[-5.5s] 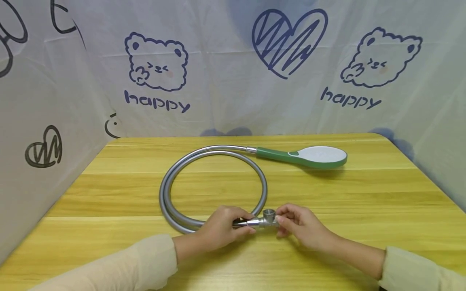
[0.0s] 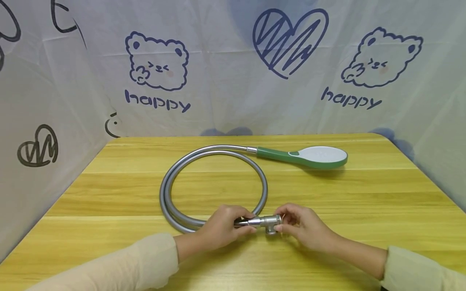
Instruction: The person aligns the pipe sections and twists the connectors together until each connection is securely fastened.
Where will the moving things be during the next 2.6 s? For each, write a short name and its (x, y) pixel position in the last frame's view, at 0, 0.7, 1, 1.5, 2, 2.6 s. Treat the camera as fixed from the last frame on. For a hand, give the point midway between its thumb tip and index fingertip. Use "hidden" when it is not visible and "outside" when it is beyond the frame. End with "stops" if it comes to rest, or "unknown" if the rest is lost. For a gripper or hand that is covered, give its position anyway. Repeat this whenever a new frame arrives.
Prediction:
silver metal T-shaped valve connector: (271, 222) (272, 223) (272, 224) (280, 219) stops
right hand: (270, 218) (270, 219) (271, 221) (278, 215) stops

